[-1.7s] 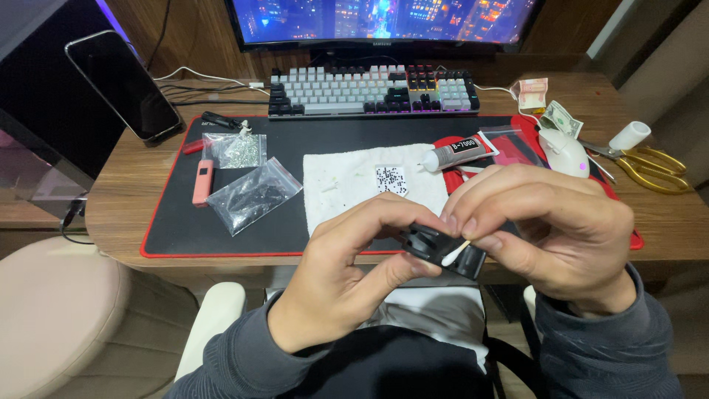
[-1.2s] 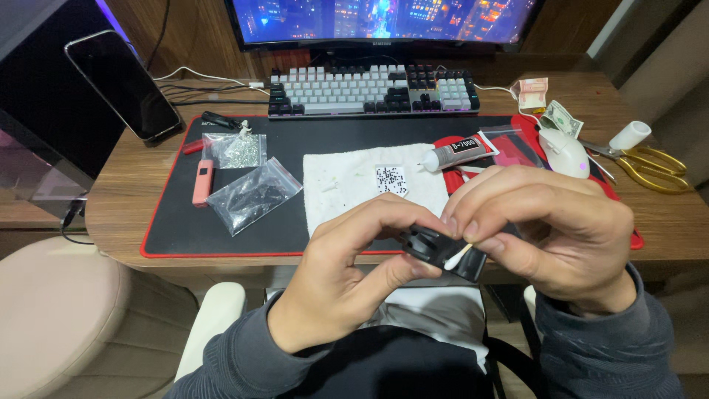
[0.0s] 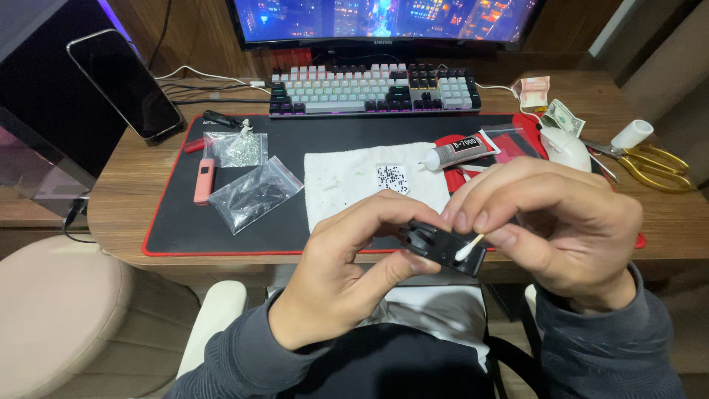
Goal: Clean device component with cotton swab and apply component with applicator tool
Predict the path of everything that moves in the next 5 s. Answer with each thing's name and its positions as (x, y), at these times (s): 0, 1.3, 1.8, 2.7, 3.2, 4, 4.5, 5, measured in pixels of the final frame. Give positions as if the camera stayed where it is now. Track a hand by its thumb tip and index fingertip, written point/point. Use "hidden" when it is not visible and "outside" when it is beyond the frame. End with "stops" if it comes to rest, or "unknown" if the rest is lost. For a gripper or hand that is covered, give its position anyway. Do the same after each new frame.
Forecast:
cotton swab: (473, 244) (468, 239) (470, 243) (475, 248) (474, 247) (471, 239) (471, 237) (484, 225)

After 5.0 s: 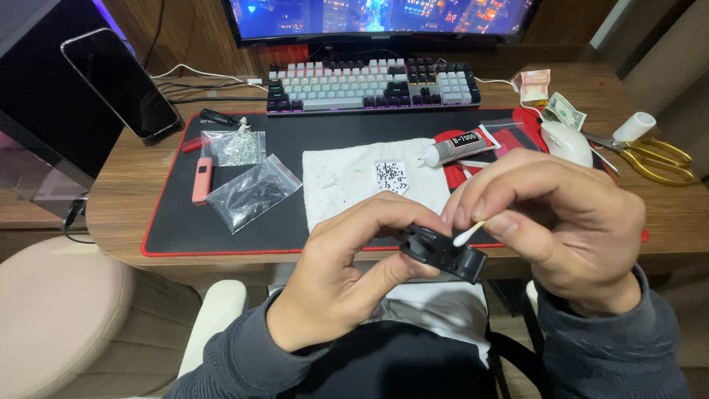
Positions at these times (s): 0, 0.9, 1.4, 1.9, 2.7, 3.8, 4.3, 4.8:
black plastic clip component: (444, 254) (434, 240) (309, 134) (323, 139) (323, 141) (350, 156) stops
cotton swab: (473, 229) hidden (424, 166) (407, 187) (407, 191) (407, 191) hidden hidden
white applicator pen with pink end: hidden (485, 206) hidden hidden (481, 201) (445, 138) (435, 139) (423, 138)
left hand: (419, 256)/(433, 231) (424, 251)/(428, 221) (304, 145)/(306, 130) (320, 150)/(323, 134) (321, 153)/(323, 135) (347, 169)/(349, 144) (350, 169)/(351, 145) (352, 171)/(352, 150)
right hand: (491, 210)/(482, 214) (514, 147)/(505, 145) (435, 170)/(431, 170) (416, 185)/(419, 182) (473, 203)/(493, 209) (431, 139)/(419, 147) (411, 152)/(410, 153) (401, 154)/(403, 157)

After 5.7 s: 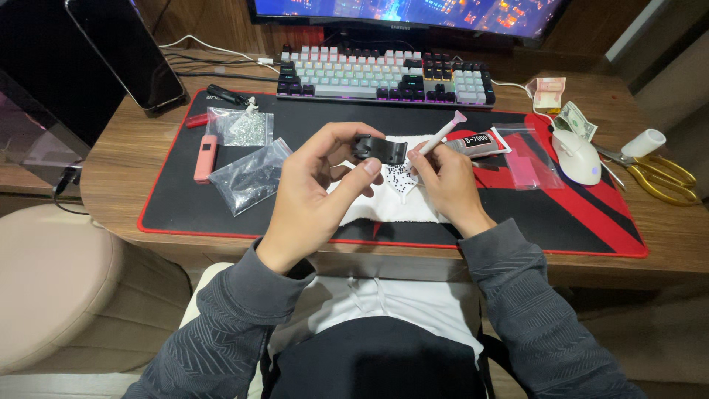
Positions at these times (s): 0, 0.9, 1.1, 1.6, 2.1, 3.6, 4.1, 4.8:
black plastic clip component: (380, 150) (439, 200) (441, 206) (441, 206) (440, 206) (440, 206) (436, 201) (417, 180)
white applicator pen with pink end: (436, 139) (619, 180) (625, 197) (615, 214) (612, 215) (608, 213) (616, 198) (601, 128)
left hand: (377, 163)/(378, 140) (431, 217)/(435, 188) (432, 221)/(437, 193) (433, 222)/(438, 194) (433, 222)/(438, 193) (432, 222)/(437, 195) (428, 218)/(431, 188) (410, 195)/(418, 162)
right hand: (413, 152)/(413, 157) (533, 180)/(512, 178) (547, 200)/(525, 192) (522, 211)/(510, 197) (519, 210)/(511, 200) (517, 210)/(507, 200) (529, 198)/(510, 193) (554, 125)/(529, 134)

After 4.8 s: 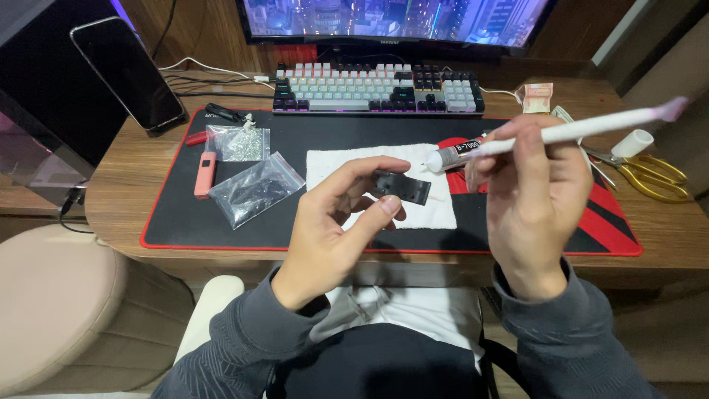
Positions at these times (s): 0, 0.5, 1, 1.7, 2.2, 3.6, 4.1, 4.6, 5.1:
black plastic clip component: (401, 186) (379, 169) (364, 160) (369, 164) (370, 164) (399, 186) stops
white applicator pen with pink end: (571, 131) (468, 137) (427, 156) (424, 157) (425, 156) (527, 188) (519, 191) (516, 190) (513, 190)
left hand: (395, 201)/(402, 169) (375, 181)/(381, 152) (363, 173)/(368, 146) (367, 175)/(372, 150) (368, 175)/(374, 151) (396, 201)/(401, 172) stops
right hand: (526, 130)/(506, 139) (433, 144)/(431, 147) (402, 166)/(401, 170) (400, 167)/(399, 172) (402, 164)/(400, 171) (454, 182)/(449, 174) (447, 180)/(442, 178) (446, 181)/(439, 179) (440, 181)/(437, 179)

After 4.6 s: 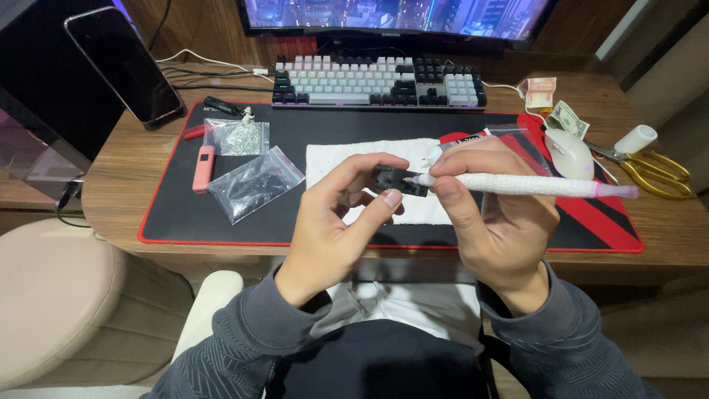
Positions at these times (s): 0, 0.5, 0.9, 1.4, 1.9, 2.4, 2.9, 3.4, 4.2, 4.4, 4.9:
white applicator pen with pink end: (520, 185) (517, 186) (513, 187) (512, 187) (563, 157) (521, 191) (515, 191) (515, 190) (510, 195) (522, 199) (526, 187)
right hand: (448, 176)/(441, 174) (442, 176)/(439, 174) (439, 177)/(437, 173) (438, 180)/(435, 174) (504, 144)/(488, 139) (452, 179)/(440, 170) (446, 178)/(438, 171) (449, 179)/(437, 172) (441, 183)/(432, 177) (454, 184)/(444, 174) (457, 181)/(446, 174)

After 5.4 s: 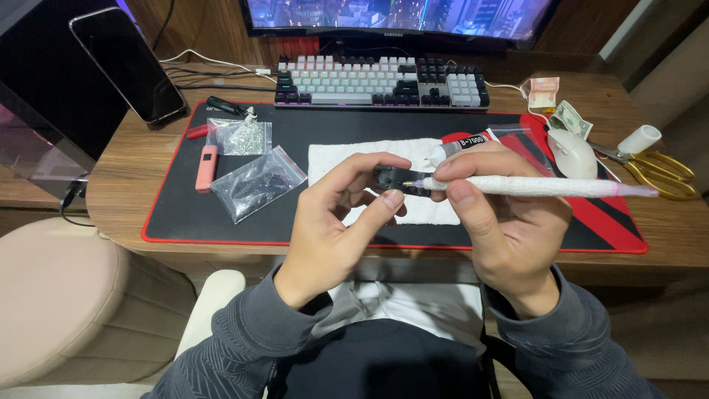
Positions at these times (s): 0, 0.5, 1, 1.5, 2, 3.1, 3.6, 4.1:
white applicator pen with pink end: (528, 186) (524, 188) (523, 192) (520, 192) (522, 195) (582, 187) (576, 187) (572, 202)
left hand: (397, 196)/(403, 166) (398, 195)/(401, 166) (397, 197)/(403, 169) (397, 196)/(402, 168) (397, 195)/(403, 169) (391, 197)/(403, 165) (396, 203)/(407, 171) (404, 209)/(410, 177)
right hand: (457, 179)/(445, 177) (453, 182)/(442, 177) (452, 183)/(440, 177) (450, 184)/(439, 177) (450, 184)/(439, 177) (533, 183)/(508, 171) (525, 185)/(502, 174) (503, 197)/(484, 185)

